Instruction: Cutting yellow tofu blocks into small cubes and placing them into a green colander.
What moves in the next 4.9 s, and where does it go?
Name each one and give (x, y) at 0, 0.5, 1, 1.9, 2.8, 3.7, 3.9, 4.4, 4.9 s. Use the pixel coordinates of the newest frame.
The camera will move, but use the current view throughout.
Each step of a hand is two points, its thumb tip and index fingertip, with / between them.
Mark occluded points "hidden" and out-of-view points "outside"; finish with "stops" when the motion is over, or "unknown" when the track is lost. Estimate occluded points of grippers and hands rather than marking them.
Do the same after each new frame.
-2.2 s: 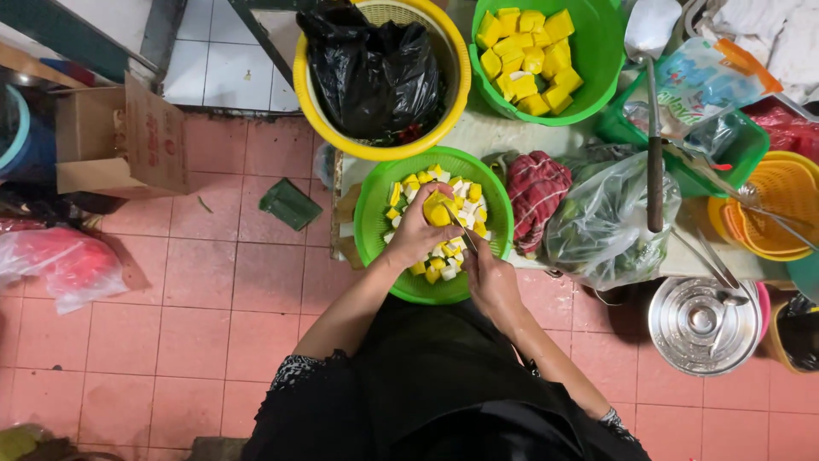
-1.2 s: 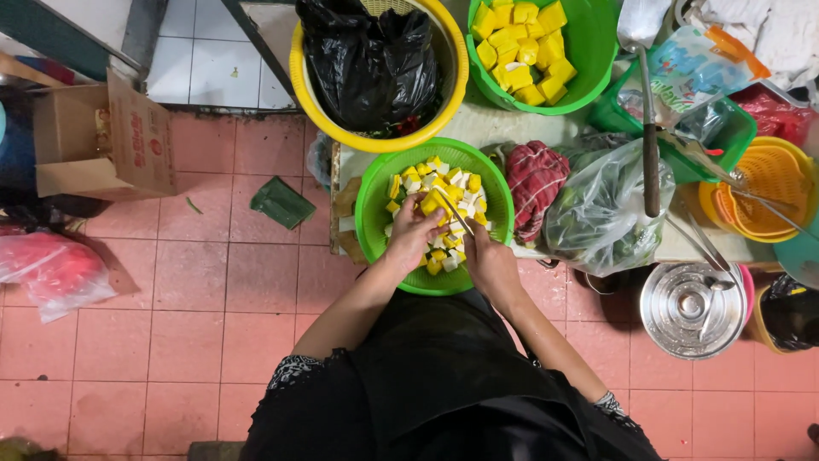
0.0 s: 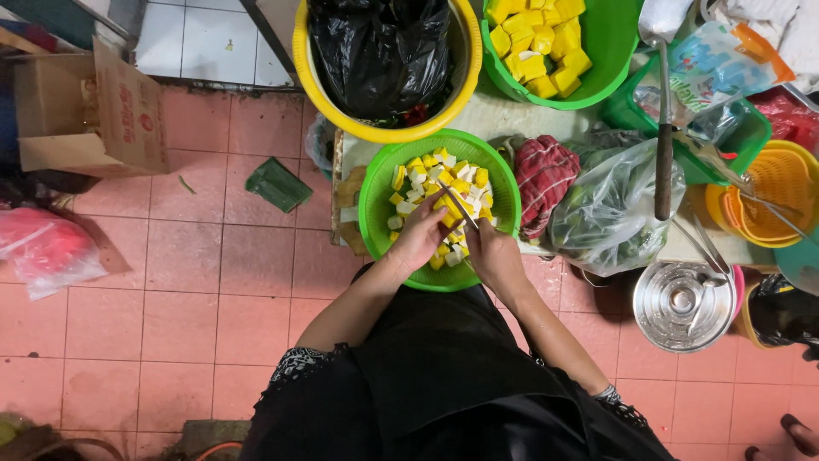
kitchen knife with red handle: (465, 214) (492, 243) (491, 247) (483, 240) (461, 210) (564, 75) (561, 77) (564, 81) (528, 144)
yellow tofu block: (448, 207) (435, 204) (434, 206) (433, 205) (421, 212) hidden hidden hidden hidden
yellow tofu block: hidden hidden hidden hidden hidden outside outside outside (459, 155)
left hand: (444, 207)/(452, 186) (436, 210)/(435, 186) (443, 218)/(439, 196) (434, 214)/(434, 192) (423, 212)/(415, 190) (518, 12)/outside (530, 25)/outside outside (464, 175)/(459, 139)
right hand: (467, 230)/(476, 231) (484, 239)/(474, 216) (481, 243)/(473, 223) (471, 241)/(467, 225) (471, 231)/(475, 226) (562, 94)/(552, 92) (559, 96)/(547, 95) (563, 100)/(551, 101) (531, 164)/(533, 155)

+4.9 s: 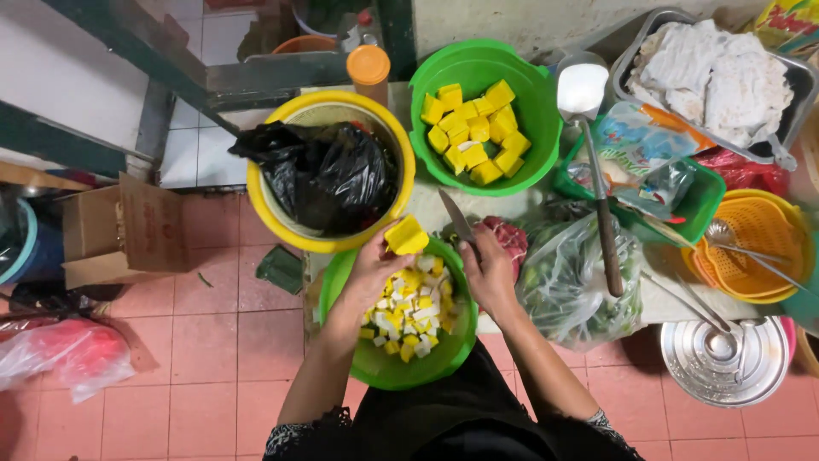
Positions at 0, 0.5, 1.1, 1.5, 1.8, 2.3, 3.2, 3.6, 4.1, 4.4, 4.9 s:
kitchen knife with red handle: (461, 224) (412, 298) (412, 308) (404, 295) (409, 298) (420, 302) (425, 303) (444, 323) (442, 316) (434, 315) (430, 314)
yellow tofu block: (406, 237) (380, 270) (382, 286) (380, 279) (387, 273) (401, 283) (395, 287) (392, 284) (397, 292) (389, 284) (392, 284)
left hand: (411, 256)/(406, 221) (372, 268)/(379, 253) (398, 304)/(388, 271) (387, 279)/(388, 259) (393, 285)/(388, 263) (403, 294)/(402, 271) (376, 276)/(400, 269) (398, 294)/(397, 274) (400, 299)/(403, 282) (389, 291)/(389, 269) (396, 294)/(394, 271)
right hand: (466, 242)/(468, 233) (420, 313)/(424, 306) (413, 321)/(423, 323) (410, 315)/(416, 309) (417, 316)/(424, 310) (422, 314)/(428, 311) (427, 315)/(436, 312) (433, 322)/(428, 308) (429, 314)/(428, 307) (427, 315)/(428, 309) (422, 318)/(420, 311)

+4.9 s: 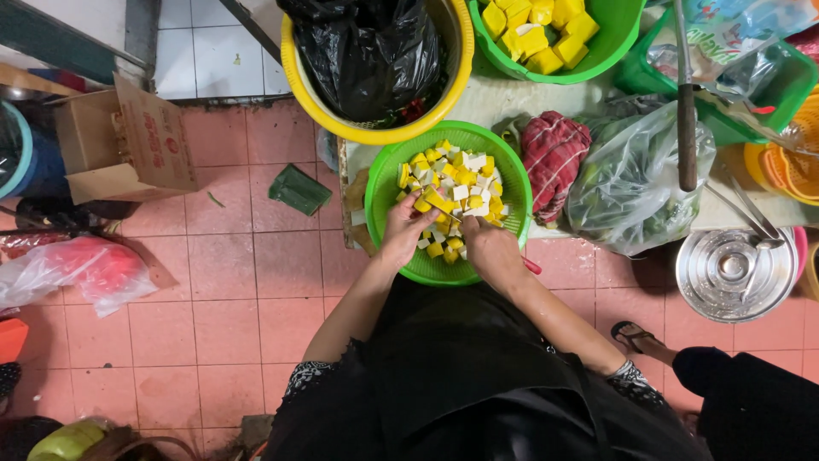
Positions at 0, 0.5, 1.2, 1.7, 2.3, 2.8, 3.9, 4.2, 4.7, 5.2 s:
kitchen knife with red handle: (479, 229) (457, 214) (562, 59) (573, 50) (570, 58) (526, 119) (480, 210) (475, 221) (467, 214) (486, 222)
yellow tofu block: outside outside outside outside outside (489, 99) (454, 192) (457, 201) (465, 209) (451, 210)
left hand: (439, 211)/(435, 188) (437, 211)/(433, 188) (507, 16)/outside outside (475, 0)/outside (509, 112)/(489, 81) (456, 199)/(450, 176) (463, 212)/(457, 181) (458, 215)/(462, 189) (432, 197)/(452, 189)
right hand: (470, 233)/(467, 226) (466, 234)/(470, 225) (552, 90)/(555, 77) (559, 73)/(555, 64) (559, 82)/(555, 75) (531, 142)/(539, 138) (489, 231)/(497, 230) (484, 239)/(492, 240) (478, 233)/(489, 237) (492, 234)/(504, 235)

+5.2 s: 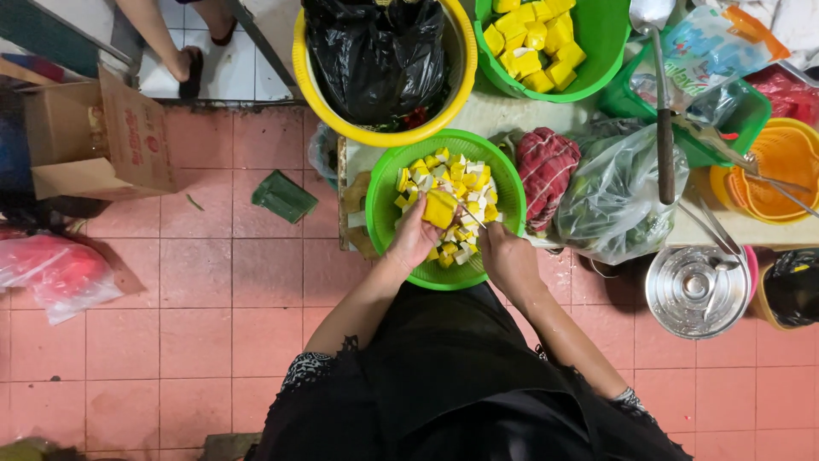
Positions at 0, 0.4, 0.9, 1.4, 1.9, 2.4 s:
kitchen knife with red handle: (475, 220) (492, 248) (488, 243) (477, 238) (474, 233) (458, 208)
yellow tofu block: (440, 209) (441, 210) (448, 219) (440, 209) (438, 211) (417, 214)
left hand: (423, 196)/(442, 189) (447, 221)/(446, 202) (451, 226)/(453, 206) (438, 217)/(433, 188) (438, 219)/(435, 190) (423, 211)/(418, 202)
right hand: (481, 232)/(492, 234) (479, 241)/(484, 241) (477, 239)/(479, 236) (470, 239)/(478, 238) (461, 239)/(470, 240) (474, 226)/(482, 228)

